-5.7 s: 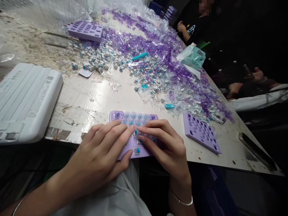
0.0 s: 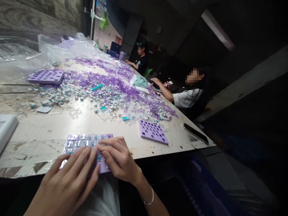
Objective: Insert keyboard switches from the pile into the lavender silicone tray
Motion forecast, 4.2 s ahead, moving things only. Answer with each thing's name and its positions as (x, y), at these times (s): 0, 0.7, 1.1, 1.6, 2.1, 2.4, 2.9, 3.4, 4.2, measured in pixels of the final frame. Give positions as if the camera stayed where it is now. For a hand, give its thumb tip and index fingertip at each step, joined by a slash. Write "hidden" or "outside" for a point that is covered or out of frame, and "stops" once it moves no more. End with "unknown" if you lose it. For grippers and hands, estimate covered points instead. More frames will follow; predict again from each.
small clear switch piece: hidden hidden (115, 109) (120, 105) (118, 144) (118, 145) (102, 146) (103, 146) hidden
right hand: (104, 152)/(96, 149) (123, 97)/(120, 103) (115, 107)/(116, 108) (118, 106)/(118, 105) (122, 145)/(118, 144) (122, 151)/(118, 148) (109, 152)/(103, 148) (107, 151)/(103, 150) (107, 151)/(103, 153)

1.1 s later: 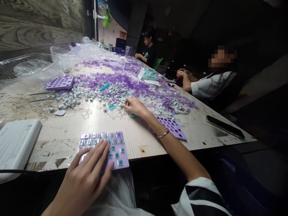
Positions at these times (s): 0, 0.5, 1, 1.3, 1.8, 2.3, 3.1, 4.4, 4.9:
lavender tray filled with switches: (103, 152) (103, 152) (99, 153) (102, 151) (102, 150) (102, 149) (103, 149) (106, 146) (104, 147)
small clear switch piece: (124, 106) (128, 101) (128, 142) (129, 143) (112, 143) (113, 144) hidden hidden hidden
left hand: (111, 163)/(114, 146) (110, 169)/(116, 151) (106, 169)/(110, 163) (106, 170)/(108, 170) (101, 162)/(104, 149) (105, 161)/(114, 147) (108, 158)/(116, 148) unknown
right hand: (123, 104)/(125, 105) (127, 103)/(127, 102) (133, 143)/(129, 142) (134, 149)/(129, 146) (119, 149)/(113, 146) (118, 148)/(113, 148) (118, 149)/(114, 151) (113, 152)/(111, 138) unknown

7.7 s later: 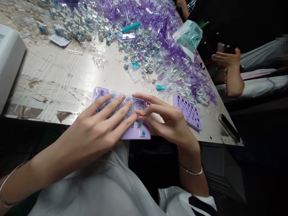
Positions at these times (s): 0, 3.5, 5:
lavender tray filled with switches: (121, 115) (125, 165) (130, 164)
left hand: (122, 129)/(138, 115) (126, 169)/(110, 124) (115, 153)/(121, 145)

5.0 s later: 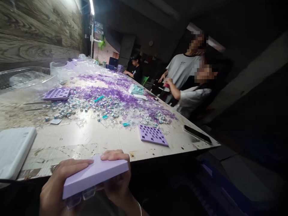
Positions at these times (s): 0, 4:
right hand: (100, 181)/(110, 160) (90, 201)/(107, 160)

